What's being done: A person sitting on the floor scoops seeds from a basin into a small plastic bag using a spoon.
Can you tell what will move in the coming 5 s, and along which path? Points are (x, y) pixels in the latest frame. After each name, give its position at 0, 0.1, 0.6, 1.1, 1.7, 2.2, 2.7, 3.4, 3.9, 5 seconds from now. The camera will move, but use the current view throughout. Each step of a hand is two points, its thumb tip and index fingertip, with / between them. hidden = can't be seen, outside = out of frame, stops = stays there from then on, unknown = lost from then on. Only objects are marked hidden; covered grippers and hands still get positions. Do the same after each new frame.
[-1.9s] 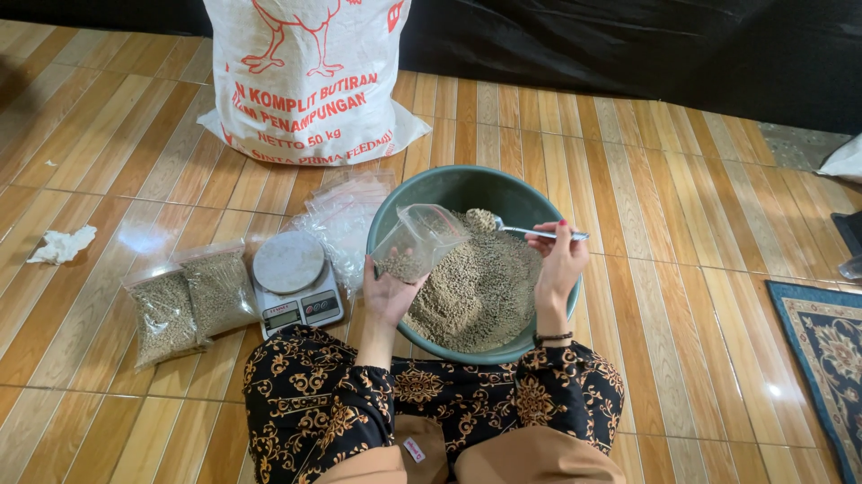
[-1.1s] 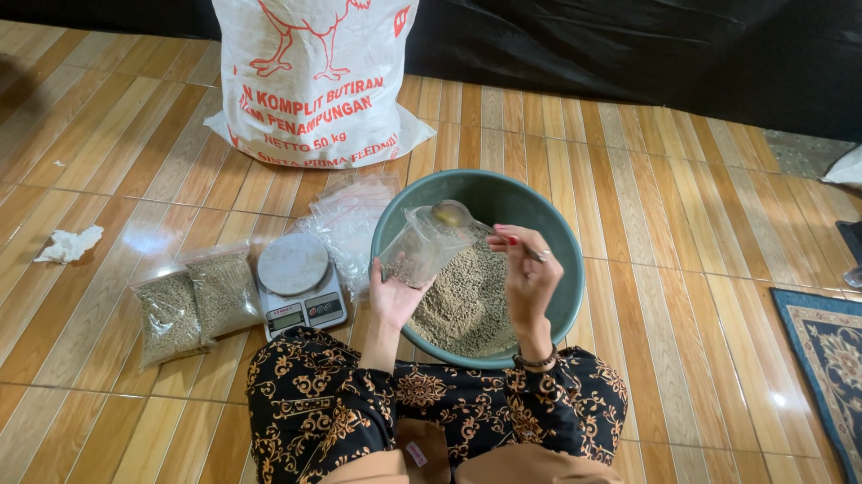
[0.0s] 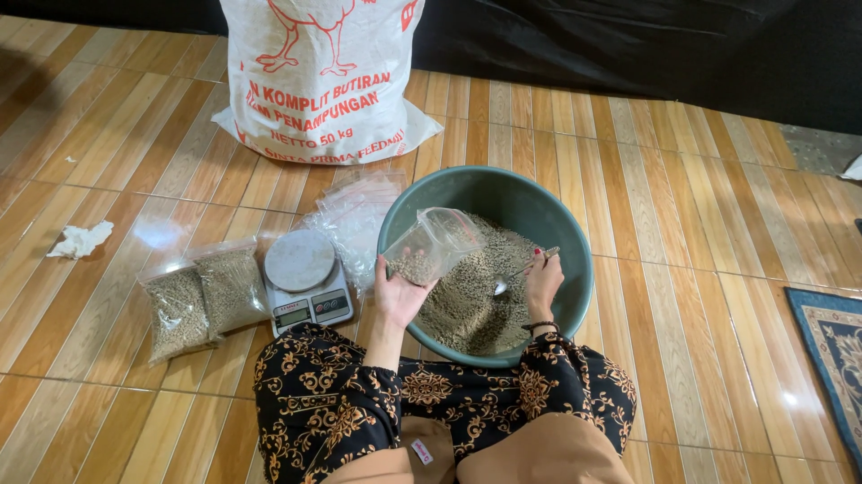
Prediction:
metal spoon: (523, 272) (521, 275) (519, 271) (527, 262) (544, 203) (530, 207) (538, 283) (525, 273) (524, 274) (539, 275)
right hand: (540, 250)/(533, 261) (538, 253)/(532, 262) (538, 255)/(529, 263) (555, 247)/(542, 255) (590, 176)/(572, 187) (569, 205)/(552, 203) (550, 258)/(549, 265) (539, 249)/(532, 262) (541, 251)/(530, 263) (560, 263)/(542, 269)

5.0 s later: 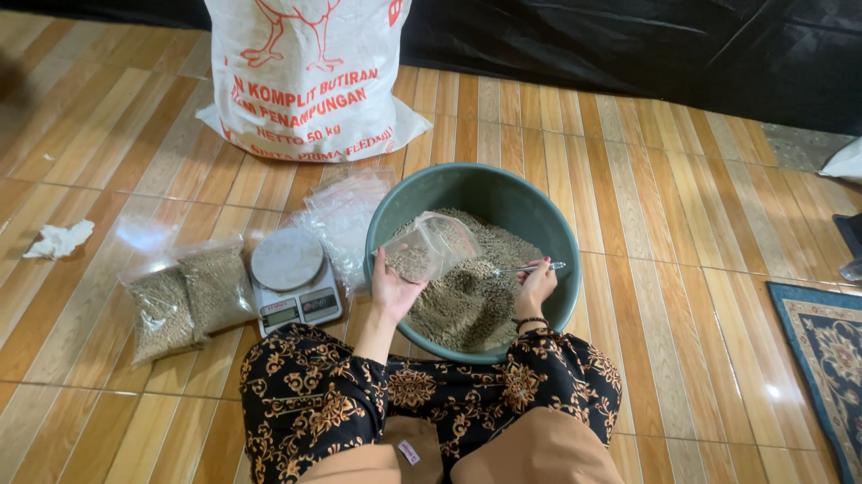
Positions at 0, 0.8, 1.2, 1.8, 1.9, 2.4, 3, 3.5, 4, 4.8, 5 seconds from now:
small clear zip bag, partly filled: (427, 247) (430, 248) (432, 245) (426, 242) (426, 242) (415, 232) (395, 247) (395, 244) (399, 235) (443, 241) (446, 241)
metal spoon: (528, 270) (527, 214) (508, 214) (520, 263) (520, 264) (503, 264) (496, 260) (497, 267) (504, 269) (547, 212) (503, 221)
left hand: (381, 240)/(406, 238) (382, 242)/(407, 241) (382, 245)/(407, 244) (380, 244)/(404, 242) (376, 243)/(403, 241) (370, 248)/(402, 239) (386, 247)/(404, 237) (376, 248)/(401, 246) (380, 243)/(401, 241) (390, 243)/(389, 243) (394, 243)/(391, 242)
right hand: (549, 259)/(531, 264) (573, 188)/(545, 202) (540, 202)/(518, 209) (547, 250)/(531, 255) (547, 255)/(531, 258) (529, 253)/(512, 260) (523, 245)/(507, 253) (517, 252)/(504, 262) (534, 250)/(516, 258) (592, 185)/(564, 199) (526, 196)/(514, 208)

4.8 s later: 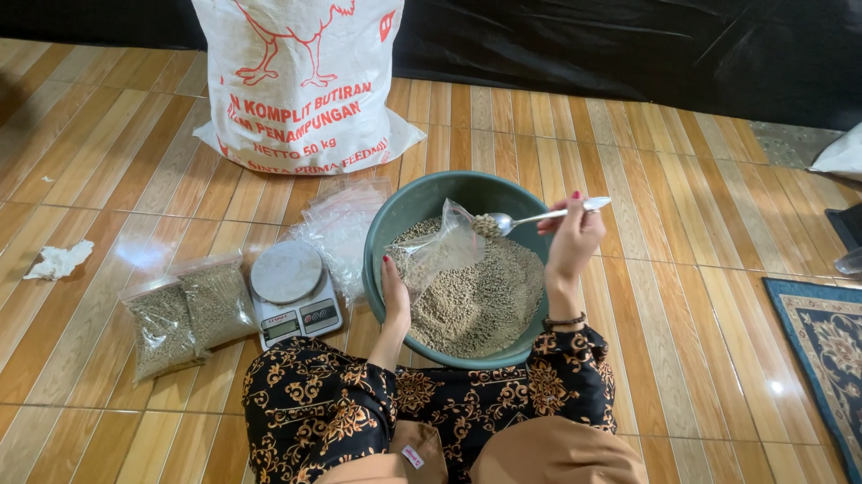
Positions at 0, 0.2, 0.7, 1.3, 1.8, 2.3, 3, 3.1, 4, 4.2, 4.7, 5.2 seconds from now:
small clear zip bag, partly filled: (439, 250) (442, 250) (438, 256) (446, 274) (446, 281) (418, 253) (418, 251) (418, 250) (418, 252) (418, 252) (422, 252) (433, 248)
metal spoon: (539, 218) (496, 229) (464, 244) (461, 260) (506, 233) (549, 208) (527, 276) (521, 275) (504, 277) (497, 276) (507, 273) (544, 225)
left hand: (387, 254)/(386, 254) (390, 254)/(388, 253) (388, 253)/(399, 255) (394, 253)/(416, 256) (418, 255)/(446, 277) (388, 256)/(407, 263) (385, 257)/(403, 264) (384, 258)/(401, 265) (383, 258)/(402, 262) (383, 257)/(402, 263) (385, 258)/(404, 262) (388, 259)/(396, 255)
right hand: (581, 190)/(555, 205) (517, 203)/(507, 216) (465, 240)/(457, 236) (459, 255)/(454, 249) (446, 265)/(443, 254) (594, 200)/(570, 201) (553, 266)/(539, 270) (546, 264)/(532, 269) (531, 268)/(516, 272) (521, 266)/(510, 270) (535, 264)/(519, 267) (593, 206)/(567, 215)

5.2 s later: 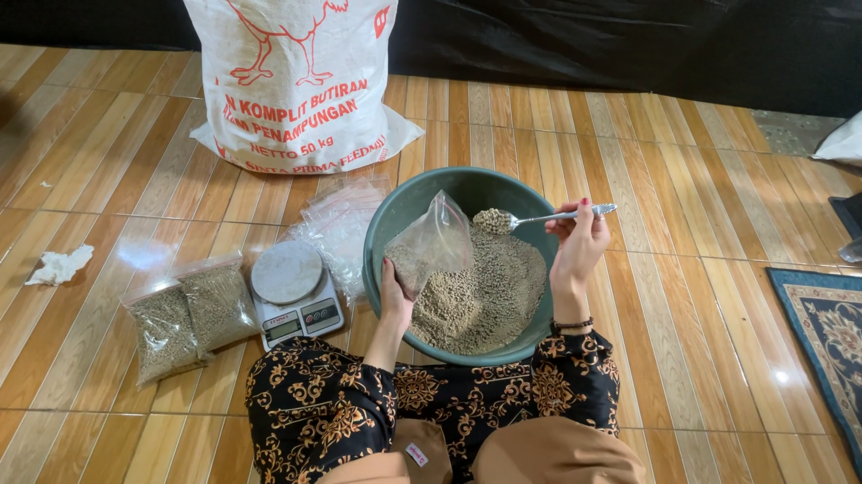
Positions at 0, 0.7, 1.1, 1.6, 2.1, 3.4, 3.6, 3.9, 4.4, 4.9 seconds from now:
metal spoon: (541, 218) (462, 229) (440, 244) (467, 229) (538, 180) (505, 262) (502, 262) (499, 257) (512, 258) (548, 220)
left hand: (386, 256)/(394, 252) (388, 254)/(386, 251) (388, 258)/(404, 258) (397, 259)/(408, 259) (392, 255)/(411, 259) (390, 252)/(411, 260) (390, 252)/(411, 262) (391, 254)/(411, 261) (391, 256)/(409, 258) (392, 255)/(393, 251)
right hand: (589, 197)/(564, 206) (475, 205)/(466, 213) (444, 236)/(437, 236) (467, 201)/(462, 202) (585, 168)/(570, 171) (519, 239)/(514, 247) (512, 239)/(508, 246) (516, 240)/(507, 247) (542, 244)/(529, 248) (602, 206)/(583, 212)

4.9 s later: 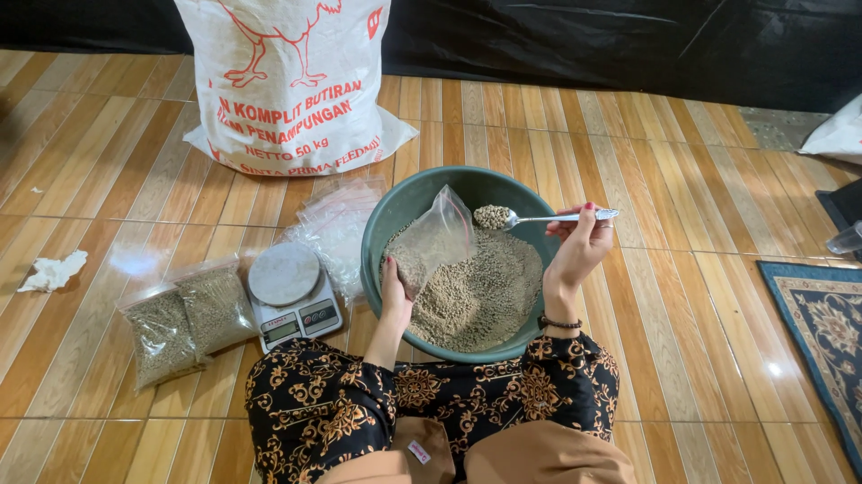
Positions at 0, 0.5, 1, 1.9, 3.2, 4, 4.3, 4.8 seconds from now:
metal spoon: (543, 218) (493, 206) (500, 244) (469, 258) (489, 194) (480, 256) (474, 266) (482, 256)
left hand: (389, 255)/(390, 251) (392, 258)/(393, 256) (388, 257)/(399, 256) (382, 256)/(395, 258) (393, 257)/(412, 260) stops
right hand: (596, 203)/(578, 209) (513, 207)/(503, 203) (528, 244)/(521, 243) (495, 248)/(487, 251) (516, 184)/(501, 184) (510, 255)/(502, 254) (500, 258)/(491, 260) (511, 250)/(505, 252)

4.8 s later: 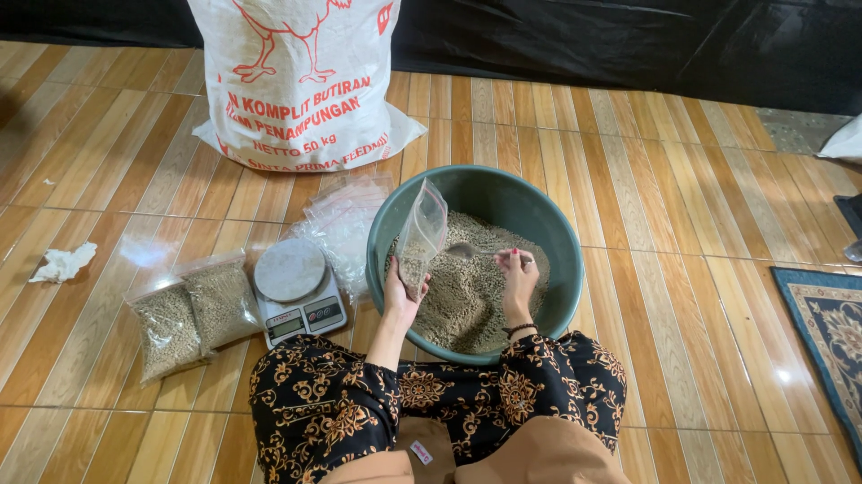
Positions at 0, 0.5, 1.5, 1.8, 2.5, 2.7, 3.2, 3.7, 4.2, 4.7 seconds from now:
metal spoon: (488, 254) (482, 248) (485, 267) (484, 254) (526, 270) (521, 272) (511, 276) (497, 275) (521, 274) (508, 272)
right hand: (518, 248)/(511, 250) (516, 246)/(508, 249) (510, 259)/(503, 264) (520, 250)/(512, 255) (560, 273)/(549, 273) (550, 278)/(543, 278) (541, 276)/(530, 276) (523, 266)/(511, 271) (551, 274)/(537, 272) (537, 267)/(524, 268)

